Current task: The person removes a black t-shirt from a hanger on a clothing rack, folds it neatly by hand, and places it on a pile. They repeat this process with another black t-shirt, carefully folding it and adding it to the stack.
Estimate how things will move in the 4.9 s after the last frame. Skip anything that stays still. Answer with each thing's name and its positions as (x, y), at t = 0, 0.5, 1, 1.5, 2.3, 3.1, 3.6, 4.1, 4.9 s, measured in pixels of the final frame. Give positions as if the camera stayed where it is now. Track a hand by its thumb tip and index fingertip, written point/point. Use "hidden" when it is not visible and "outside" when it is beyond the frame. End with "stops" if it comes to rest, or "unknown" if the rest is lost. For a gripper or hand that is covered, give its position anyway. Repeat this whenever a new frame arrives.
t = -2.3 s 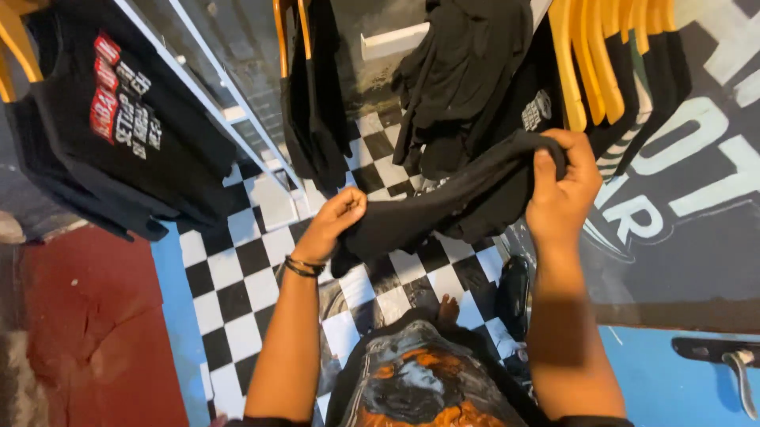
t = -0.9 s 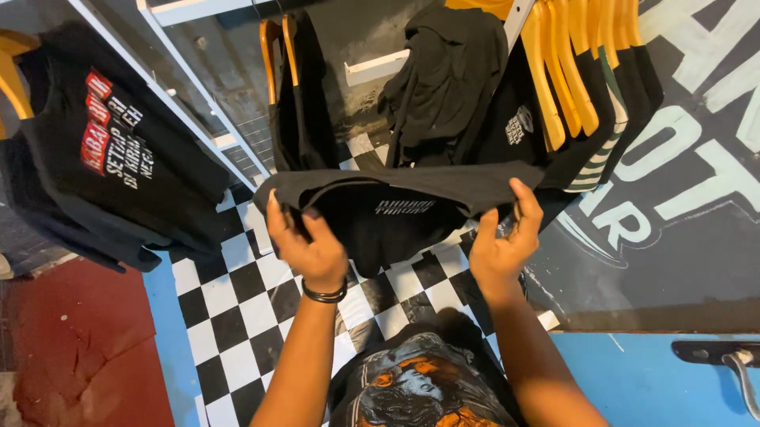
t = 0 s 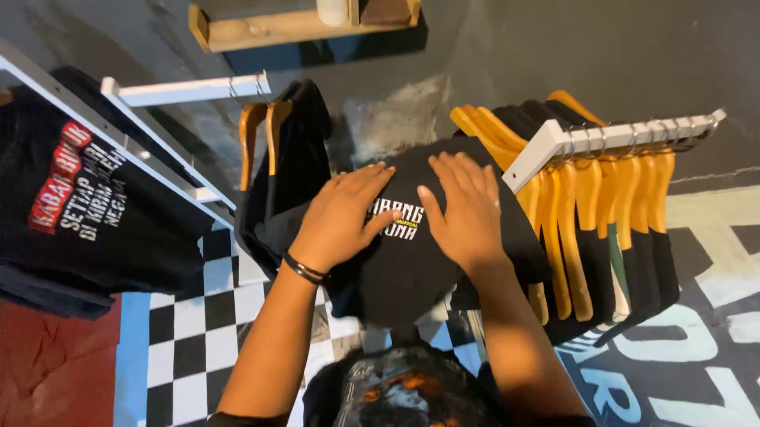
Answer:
black t-shirt with white Karang Taruna print: (401, 237) (398, 222) (412, 216) (398, 219) (393, 220) (395, 219) (392, 222) (399, 225) (413, 220)
left hand: (394, 216)/(393, 169) (358, 199)/(358, 199) (384, 158)/(383, 153) (393, 227)/(404, 172) (345, 222)/(357, 178) (345, 221)/(355, 181) (346, 220)/(353, 180) (348, 225)/(355, 180) (419, 239)/(402, 184)
right hand: (420, 190)/(432, 160) (458, 192)/(471, 182) (515, 136)/(517, 149) (407, 205)/(412, 165) (423, 229)/(449, 183) (351, 247)/(359, 201) (423, 216)/(447, 175) (426, 242)/(438, 207) (447, 227)/(473, 188)

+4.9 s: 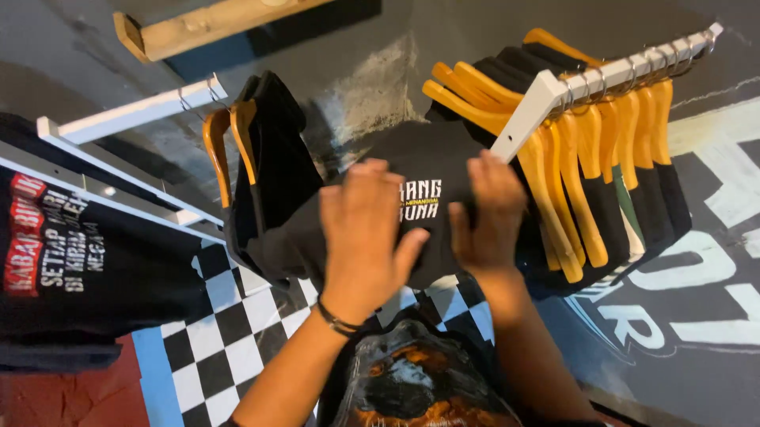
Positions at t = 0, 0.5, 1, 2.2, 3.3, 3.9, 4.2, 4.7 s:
left hand: (427, 227)/(398, 173) (407, 215)/(359, 167) (401, 227)/(372, 170) (389, 240)/(367, 177) (404, 222)/(372, 167) (409, 207)/(383, 155) (396, 192)/(376, 157) (339, 176)/(342, 189)
right hand: (452, 208)/(472, 161) (449, 196)/(453, 162) (419, 215)/(413, 177) (451, 215)/(486, 167) (458, 201)/(468, 152) (469, 172)/(469, 132) (469, 169)/(472, 134) (461, 141)/(469, 123)

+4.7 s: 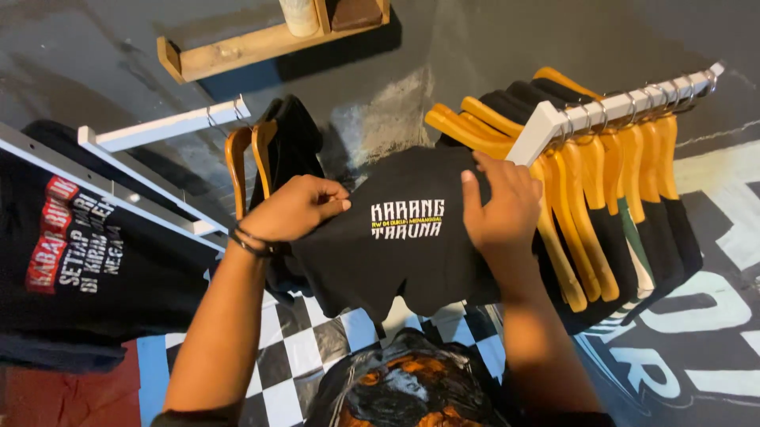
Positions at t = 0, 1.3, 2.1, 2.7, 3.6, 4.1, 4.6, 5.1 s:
black t-shirt with white Karang Taruna print: (404, 235) (402, 245) (334, 296) (339, 347) (451, 406) (499, 415) outside outside
left hand: (346, 200)/(348, 213) (351, 232)/(359, 226) (302, 284)/(300, 288) (296, 329)/(294, 311) (459, 379)/(460, 353) (449, 365)/(449, 386) (424, 381)/(413, 411) (391, 413)/outside
right hand: (464, 174)/(473, 157) (441, 226)/(450, 196) (370, 308)/(367, 301) (361, 332)/(366, 326) (454, 364)/(456, 356) (556, 342)/(552, 330) (544, 359)/(541, 371) (449, 386)/(441, 367)

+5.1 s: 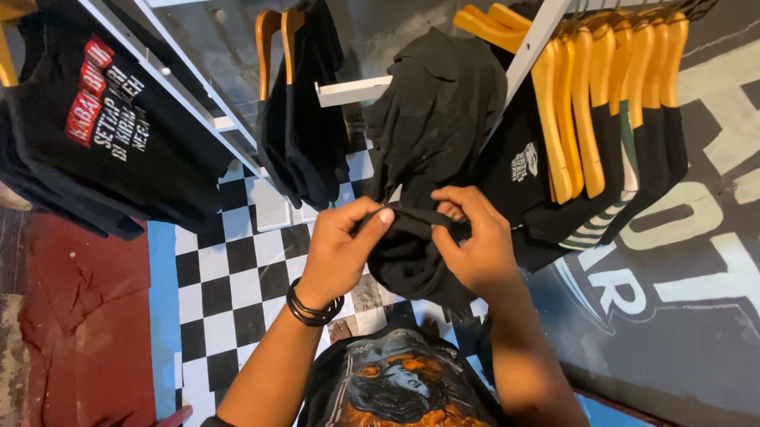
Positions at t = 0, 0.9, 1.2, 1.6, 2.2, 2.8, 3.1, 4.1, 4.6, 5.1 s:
black t-shirt with white Karang Taruna print: (410, 249) (301, 256) (300, 251) (325, 237) (335, 219) (366, 236) (373, 241) (375, 263) (365, 260) (359, 257)
left hand: (389, 213)/(392, 231) (281, 194)/(285, 219) (252, 191)/(259, 211) (321, 215)/(311, 179) (269, 175)/(270, 170) (312, 193)/(316, 188) (308, 194)/(311, 200) (365, 237)/(370, 207) (329, 211)/(333, 225) (305, 212)/(312, 206)
right hand: (439, 218)/(435, 197) (357, 209)/(348, 212) (334, 220)/(336, 217) (370, 196)/(353, 189) (449, 191)/(439, 190) (441, 192)/(428, 193) (429, 215)/(427, 213) (406, 214)/(396, 231) (416, 226)/(402, 242) (445, 215)/(432, 217)

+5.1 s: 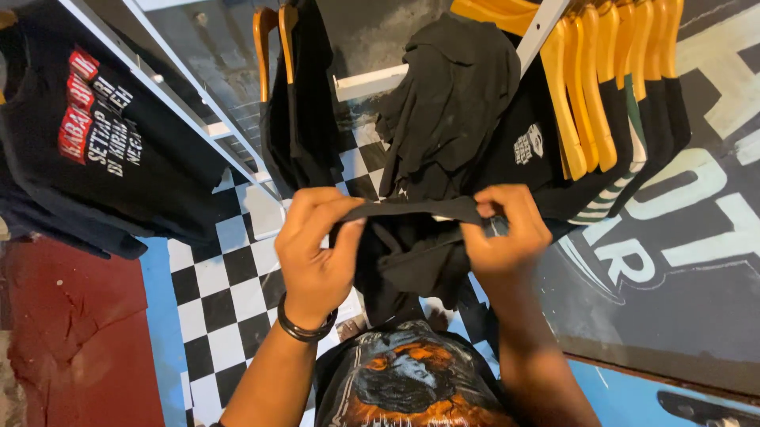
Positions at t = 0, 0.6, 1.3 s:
black t-shirt with white Karang Taruna print: (410, 249) (430, 238) (421, 252)
left hand: (357, 208)/(364, 201) (400, 203)/(410, 196) (398, 197)/(409, 192)

